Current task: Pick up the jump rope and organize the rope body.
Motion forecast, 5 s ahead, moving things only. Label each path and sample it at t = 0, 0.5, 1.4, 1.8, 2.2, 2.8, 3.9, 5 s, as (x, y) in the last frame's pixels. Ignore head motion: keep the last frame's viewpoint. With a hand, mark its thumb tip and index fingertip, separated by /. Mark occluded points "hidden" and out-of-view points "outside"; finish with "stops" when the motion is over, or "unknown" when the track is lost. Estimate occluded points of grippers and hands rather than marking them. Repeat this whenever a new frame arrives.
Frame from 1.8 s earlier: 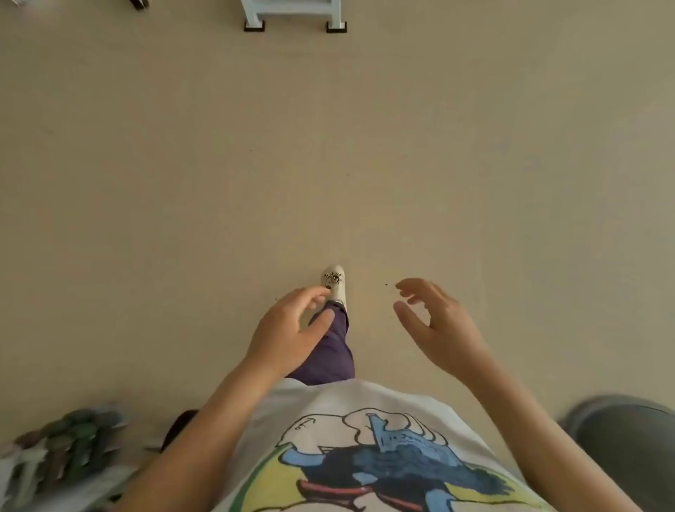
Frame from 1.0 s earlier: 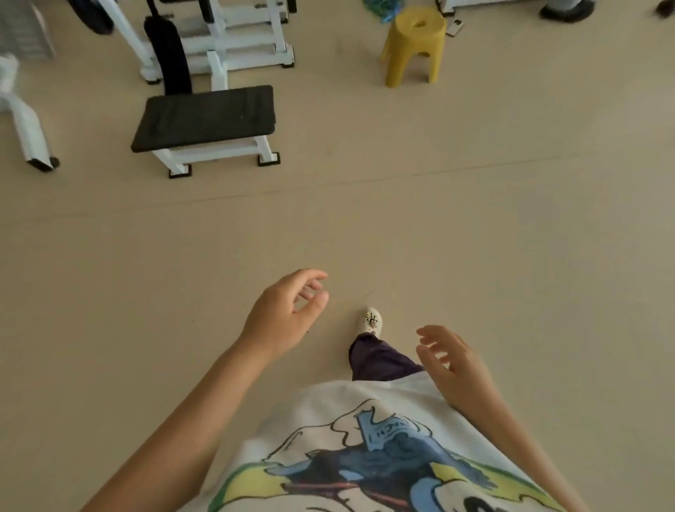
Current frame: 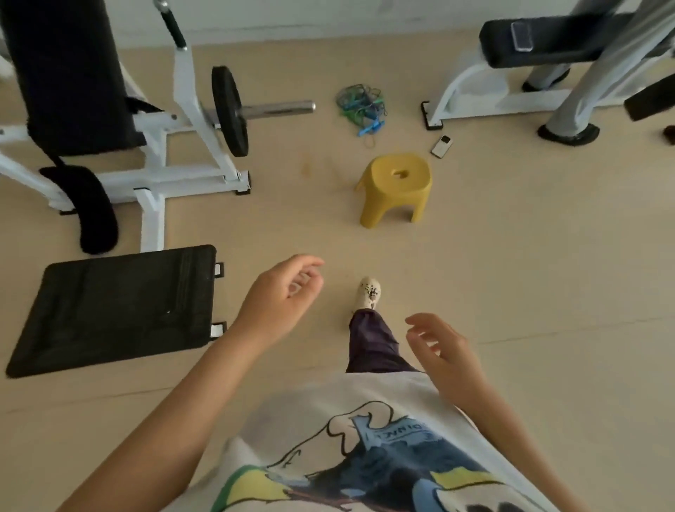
striped jump rope with blue handles: (363, 110) (363, 110) (363, 110) (363, 110) (363, 110) (363, 110) (364, 95) (381, 44)
left hand: (319, 278)/(326, 265) (342, 62)/(346, 55) outside outside (369, 29)/(369, 31) (369, 37)/(369, 38) (363, 88)/(362, 88) (377, 26)/(376, 20)
right hand: (408, 336)/(403, 327) (410, 65)/(406, 64) outside outside (387, 28)/(385, 30) (395, 44)/(395, 46) (370, 85)/(372, 87) (389, 26)/(390, 27)

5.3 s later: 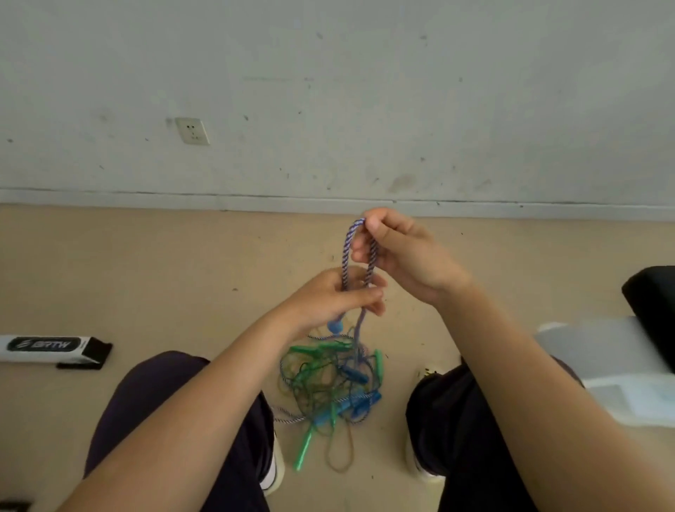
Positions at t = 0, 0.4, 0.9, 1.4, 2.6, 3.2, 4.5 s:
striped jump rope with blue handles: (356, 280) (341, 290) (335, 303) (311, 291) (369, 277) (361, 282) (354, 283)
left hand: (382, 293)/(384, 288) (340, 265)/(330, 282) (345, 284)/(344, 294) (325, 269)/(327, 278) (350, 290)/(353, 295) (335, 250)/(341, 256) (336, 254)/(334, 256)
right hand: (368, 224)/(361, 233) (383, 233)/(402, 251) (340, 283)/(348, 288) (370, 243)/(385, 232) (348, 251)/(349, 262) (337, 270)/(335, 271) (338, 267)/(345, 281)

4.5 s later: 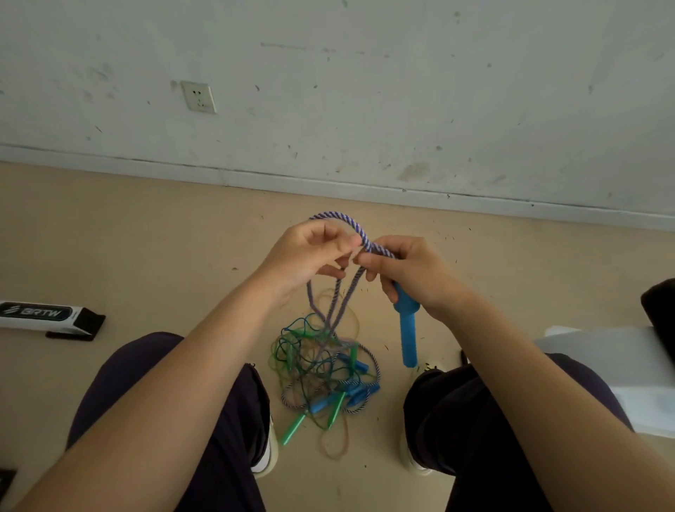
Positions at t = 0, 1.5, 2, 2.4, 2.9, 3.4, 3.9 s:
striped jump rope with blue handles: (374, 274) (399, 271) (379, 275) (396, 273) (380, 281) (399, 274) (382, 286)
left hand: (359, 241)/(354, 243) (359, 288)/(369, 284) (351, 229)/(356, 224) (362, 277)/(364, 285) (347, 225)/(362, 227) (368, 267)/(363, 251) (360, 242)/(367, 249)
right hand: (358, 256)/(365, 271) (400, 217)/(399, 226) (365, 256)/(368, 265) (399, 220)/(385, 220) (357, 282)/(361, 284) (395, 222)/(393, 229) (364, 256)/(356, 260)

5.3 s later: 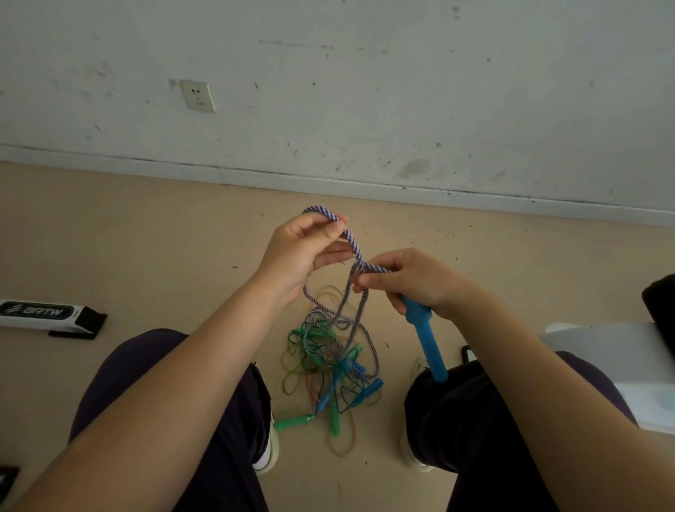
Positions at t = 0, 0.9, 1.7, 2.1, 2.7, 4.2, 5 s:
striped jump rope with blue handles: (380, 290) (387, 284) (360, 309) (344, 290) (344, 290) (360, 287) (350, 286)
tangle of thin green and blue jump ropes: (330, 372) (330, 372) (326, 370) (318, 365) (315, 369) (346, 348) (350, 345)
left hand: (341, 227)/(344, 224) (362, 242)/(366, 260) (392, 290)/(375, 301) (356, 270)/(329, 287) (371, 283)/(334, 287) (368, 291)/(357, 285) (369, 257)/(354, 255)
right hand: (358, 276)/(356, 283) (408, 216)/(391, 232) (368, 263)/(364, 262) (405, 232)/(408, 249) (396, 235)/(405, 256) (390, 242)/(388, 252) (352, 287)/(372, 278)

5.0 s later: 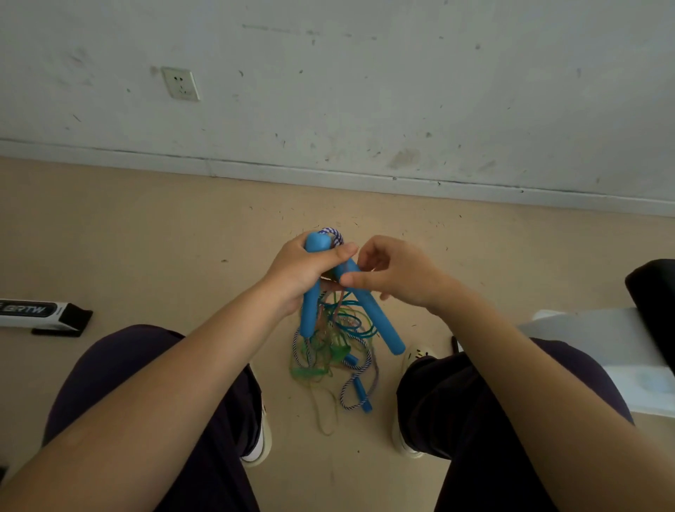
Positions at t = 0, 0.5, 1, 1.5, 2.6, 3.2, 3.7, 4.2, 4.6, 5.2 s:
striped jump rope with blue handles: (337, 277) (338, 265) (333, 256) (329, 255) (335, 261) (328, 246) (335, 255) (335, 268) (335, 288) (353, 246)
tangle of thin green and blue jump ropes: (337, 336) (340, 320) (337, 320) (339, 319) (339, 325) (340, 357) stops
left hand: (355, 247)/(341, 246) (352, 254)/(340, 238) (345, 251)/(338, 238) (343, 252)/(333, 237) (351, 255)/(339, 235) (339, 225)/(330, 219) (342, 231)/(346, 218) (353, 277)/(357, 256) (370, 295)/(364, 286) (358, 262)/(354, 277)
right hand: (339, 278)/(359, 269) (373, 253)/(360, 250) (353, 258)/(360, 248) (352, 262)/(363, 245) (363, 247)/(356, 250) (345, 268)/(356, 268) (352, 247)/(347, 256) (382, 216)/(379, 218) (342, 236)/(348, 250) (408, 190)/(395, 218)

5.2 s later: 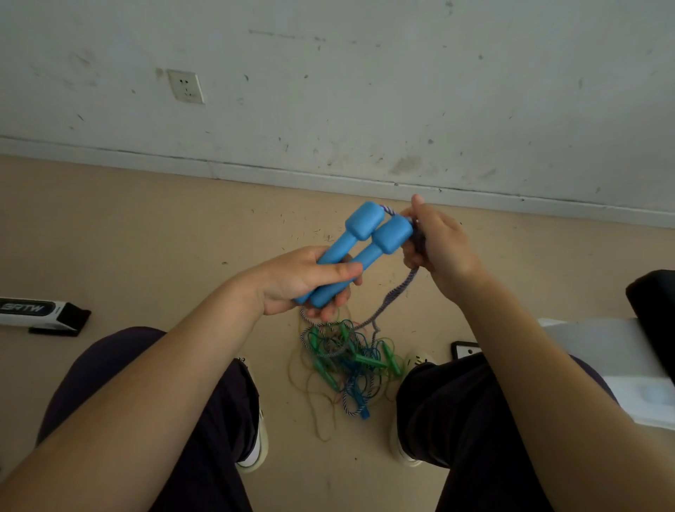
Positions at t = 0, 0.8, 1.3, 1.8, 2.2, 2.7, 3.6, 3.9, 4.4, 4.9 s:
striped jump rope with blue handles: (356, 251) (324, 217) (352, 297) (353, 272) (353, 248) (367, 243) (321, 208) (341, 237) (363, 296) (358, 232)
left hand: (362, 267)/(357, 282) (331, 232)/(323, 237) (346, 319)/(337, 311) (354, 293)/(345, 291) (358, 267)/(350, 267) (364, 272)/(350, 275) (328, 218)/(318, 233) (343, 257)/(327, 259) (359, 315)/(340, 309) (355, 254)/(345, 263)
right hand: (412, 196)/(398, 224) (360, 250)/(352, 254) (358, 266)/(370, 253) (353, 257)/(354, 245) (361, 234)/(357, 237) (375, 221)/(370, 223) (365, 242)/(370, 249) (369, 240)/(382, 258) (355, 252)/(371, 251) (370, 225)/(357, 227)

